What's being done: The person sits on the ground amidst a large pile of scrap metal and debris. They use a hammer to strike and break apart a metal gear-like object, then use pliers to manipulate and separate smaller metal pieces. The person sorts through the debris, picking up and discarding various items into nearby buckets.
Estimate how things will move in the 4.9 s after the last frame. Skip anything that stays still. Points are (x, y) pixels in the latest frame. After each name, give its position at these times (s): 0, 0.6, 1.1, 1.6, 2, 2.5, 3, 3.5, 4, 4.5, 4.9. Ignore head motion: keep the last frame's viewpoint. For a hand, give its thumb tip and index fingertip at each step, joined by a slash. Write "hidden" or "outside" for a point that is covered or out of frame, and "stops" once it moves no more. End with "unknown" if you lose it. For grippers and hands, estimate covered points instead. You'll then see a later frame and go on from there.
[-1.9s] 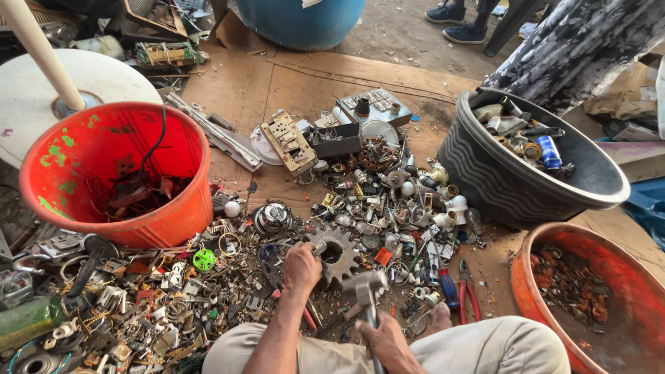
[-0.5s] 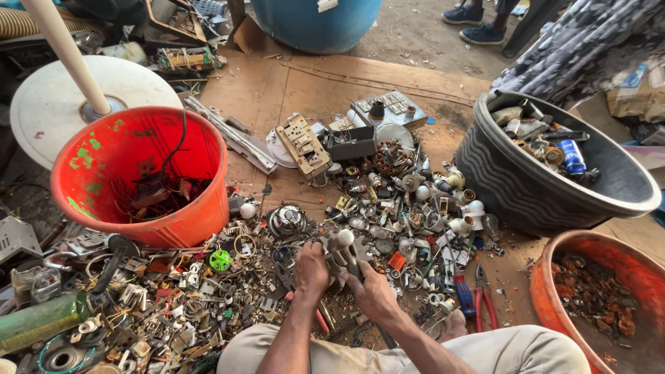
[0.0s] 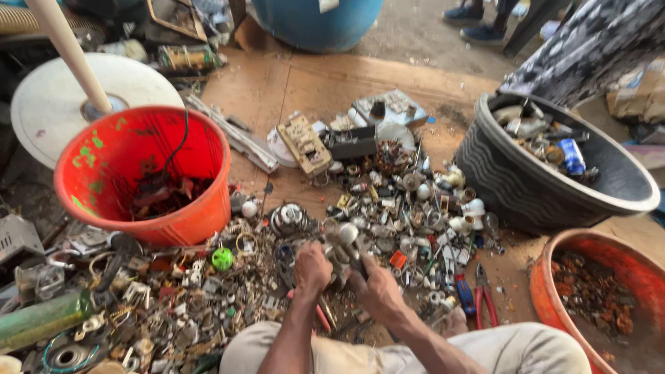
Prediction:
steel hammer: (356, 262) (366, 261) (356, 273) (356, 275) (381, 306) (370, 336) outside stops
small boxy metal component: hidden (327, 253) (327, 257) (327, 254) (327, 251) (343, 270) (352, 302) (344, 297) (334, 305) (348, 307) (353, 318)
left hand: (320, 257)/(321, 258) (319, 265)/(318, 259) (319, 263)/(318, 259) (321, 261)/(318, 256) (324, 255)/(319, 252) (338, 277)/(340, 270) (351, 307)/(354, 296) (342, 304)/(346, 295) (330, 304)/(331, 296) (345, 311)/(347, 298) (348, 319)/(347, 306)
right hand: (352, 272)/(357, 272) (359, 275)/(366, 261) (350, 280)/(358, 277) (351, 281)/(357, 274) (371, 302)/(376, 317) (367, 306)/(372, 293) (359, 305)/(354, 301) (346, 298)/(340, 302) (333, 303)/(329, 300) (356, 314)/(351, 307) (356, 333)/(358, 307)

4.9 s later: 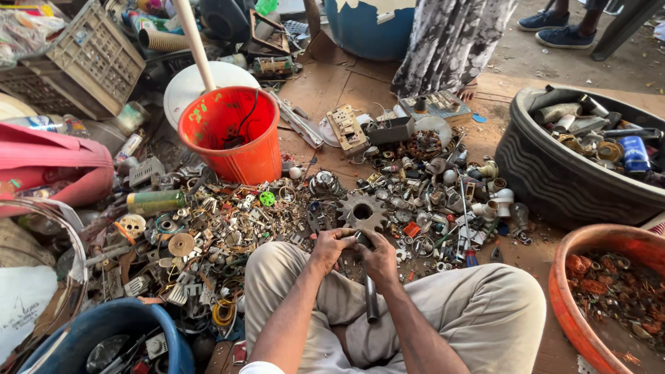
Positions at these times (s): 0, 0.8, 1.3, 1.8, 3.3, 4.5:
steel hammer: (370, 286) (370, 286) (370, 286) (371, 286) (355, 220) (362, 213)
small boxy metal component: (359, 237) (353, 240) (359, 237) (346, 222) (343, 217) (347, 217)
left hand: (354, 238)/(358, 232) (352, 240)/(358, 238) (353, 234)/(357, 233) (348, 228)/(345, 220) (346, 223)/(343, 216) (346, 222)/(343, 217)
right hand: (356, 244)/(363, 228) (353, 246)/(353, 234) (357, 246)/(364, 227) (364, 270)/(371, 272) (364, 243)/(371, 219) (367, 239)/(381, 217)

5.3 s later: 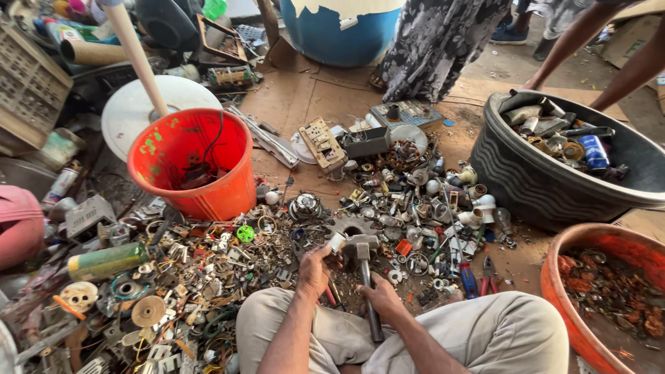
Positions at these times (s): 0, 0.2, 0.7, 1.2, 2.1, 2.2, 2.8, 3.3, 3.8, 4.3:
steel hammer: (366, 275) (371, 281) (379, 307) stops
small boxy metal component: (336, 243) (348, 255) (358, 272) (359, 271) (360, 268) (358, 268) (362, 270) (358, 269) (353, 266) (347, 277)
left hand: (327, 247)/(333, 245) (337, 257)/(345, 255) (354, 268)/(356, 270) (348, 267)/(356, 269) (355, 281)/(358, 266) (357, 281)/(356, 263) (362, 276)/(362, 266) (355, 268)/(356, 264) (340, 260)/(344, 256) (325, 257)/(332, 257)
right hand: (360, 288)/(365, 280) (372, 274)/(378, 262) (368, 273)/(364, 272) (373, 268)/(366, 273) (372, 267)/(369, 265) (369, 269)/(367, 268) (368, 268)/(364, 262) (363, 267)/(357, 260) (356, 272)/(357, 261) (351, 274)/(348, 269)

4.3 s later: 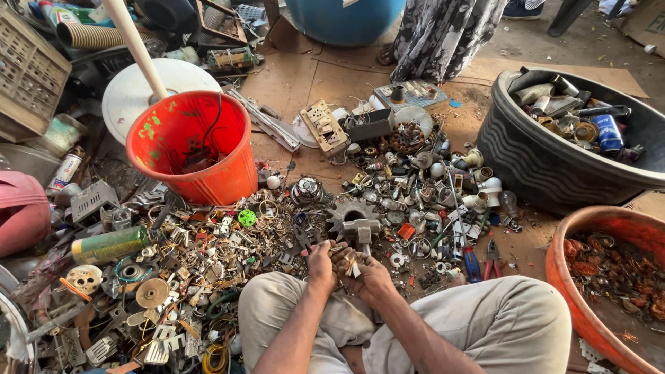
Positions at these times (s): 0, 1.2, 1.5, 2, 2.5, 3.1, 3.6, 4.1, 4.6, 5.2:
small boxy metal component: (348, 262) (372, 253) (375, 251) (364, 254) (357, 253) (356, 255) (372, 251) (373, 249) (395, 248) (390, 248)
small brass-colored metal insert: hidden (347, 258) (299, 239) (342, 249) (344, 251) (348, 255) (345, 245) (249, 213) hidden hidden
left hand: (326, 241)/(333, 241) (337, 245)/(342, 245) (292, 232)/(298, 231) (342, 250)/(343, 246) (347, 253)/(353, 244) (348, 253)/(356, 249) (337, 246)/(340, 243) (264, 234)/(256, 239) (316, 239)/(299, 229) (326, 245)/(311, 230)
right hand: (352, 258)/(350, 254) (383, 243)/(371, 243) (390, 239)/(375, 240) (361, 253)/(361, 255) (355, 259)/(359, 244) (353, 267)/(359, 251) (368, 253)/(368, 248) (393, 237)/(376, 238) (389, 248)/(386, 243) (385, 248)/(383, 244)

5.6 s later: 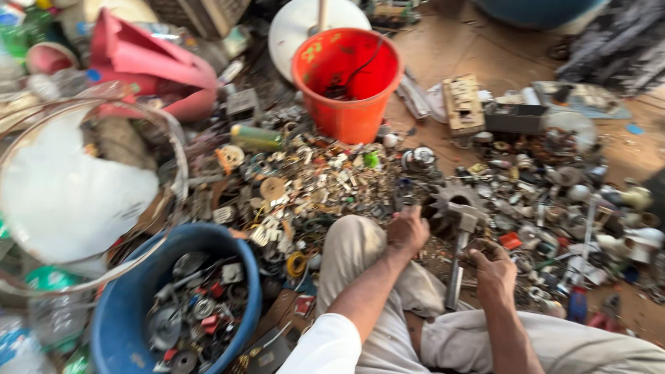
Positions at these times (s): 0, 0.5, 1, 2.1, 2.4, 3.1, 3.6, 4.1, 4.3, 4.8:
small dark scrap fitting: hidden hidden hidden (522, 192) (551, 201) hidden hidden hidden hidden hidden
left hand: (425, 221)/(418, 210) (423, 227)/(415, 215) (424, 234)/(426, 216) (448, 210)/(441, 199) (440, 213)/(435, 205) (431, 229)/(422, 221) (432, 225)/(425, 217) (486, 184)/(484, 180) (483, 188)/(482, 186) (497, 194)/(496, 189)
right hand: (473, 249)/(474, 241) (352, 264)/(358, 234) (521, 268)/(527, 244) (513, 194)/(522, 186) (534, 211)/(547, 192) (500, 282)/(503, 265) (449, 275)/(472, 261) (450, 270)/(476, 254) (443, 270)/(472, 255) (446, 267)/(468, 252)

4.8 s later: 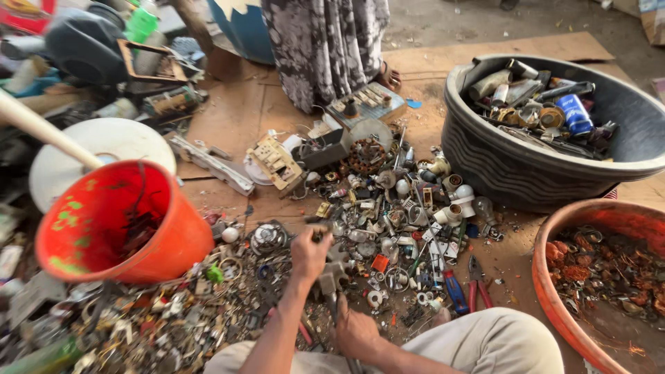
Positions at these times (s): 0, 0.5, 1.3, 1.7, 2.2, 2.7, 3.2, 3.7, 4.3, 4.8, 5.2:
steel hammer: (337, 301) (337, 313) (327, 322) stops
pliers with red and black handles: (304, 328) (304, 328) (304, 328) (304, 328) (304, 328) (268, 325) (277, 344) (279, 365) outside outside (286, 362)
small round metal socket: (318, 235) (295, 314) (334, 326) (334, 327) (226, 332) (243, 304) (240, 303) (236, 312) (245, 311) (253, 310) (261, 307)
left hand: (330, 237)/(328, 232) (300, 320)/(291, 311) (331, 333)/(330, 318) (331, 332)/(330, 318) (231, 324)/(222, 313) (244, 308)/(242, 300) (237, 301)/(252, 299) (234, 311)/(245, 302) (243, 311)/(246, 307) (253, 311)/(256, 306) (259, 305)/(267, 305)
right hand: (334, 330)/(347, 296) (336, 329)/(349, 297) (337, 328)/(336, 323) (337, 330)/(338, 327) (306, 350)/(307, 339) (281, 336)/(296, 333) (302, 347)/(298, 337) (315, 373)/(294, 343) outside outside/(303, 373) (319, 366)/(320, 364)

